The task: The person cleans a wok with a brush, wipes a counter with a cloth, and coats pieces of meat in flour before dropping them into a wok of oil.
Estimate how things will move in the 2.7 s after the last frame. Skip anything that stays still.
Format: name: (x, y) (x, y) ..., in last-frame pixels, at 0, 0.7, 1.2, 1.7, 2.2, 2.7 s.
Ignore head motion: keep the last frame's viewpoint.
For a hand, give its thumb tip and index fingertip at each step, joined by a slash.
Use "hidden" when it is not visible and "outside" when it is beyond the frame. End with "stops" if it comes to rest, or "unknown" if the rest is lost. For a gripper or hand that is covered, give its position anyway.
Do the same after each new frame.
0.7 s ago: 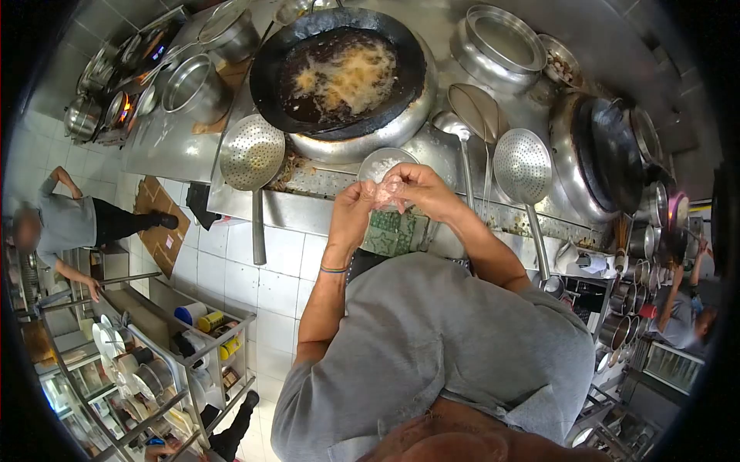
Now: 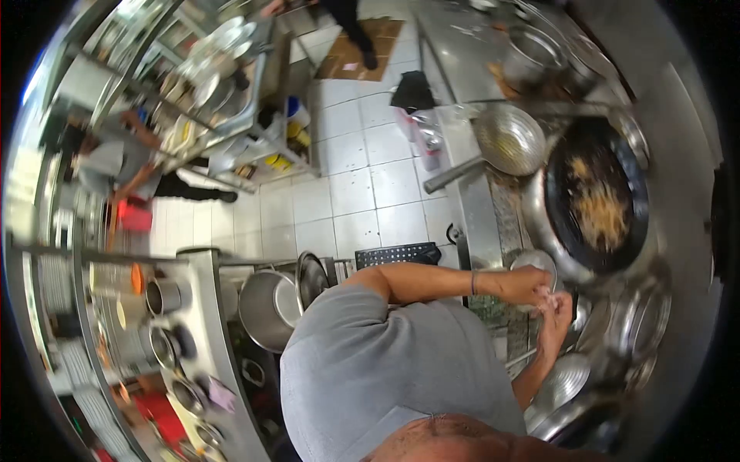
flour-coated piece of meat: (548, 299) (542, 287) (551, 297) (625, 243) hidden hidden
left hand: (544, 300)/(540, 295) (533, 280)/(530, 276) (536, 238)/(533, 247) (461, 200)/(462, 212) (487, 224)/(480, 237) (534, 254)/(533, 248)
right hand: (547, 299)/(550, 293) (543, 287)/(544, 284) (555, 300)/(555, 290) (624, 241)/(627, 245) (596, 283)/(599, 277) (561, 287)/(566, 283)

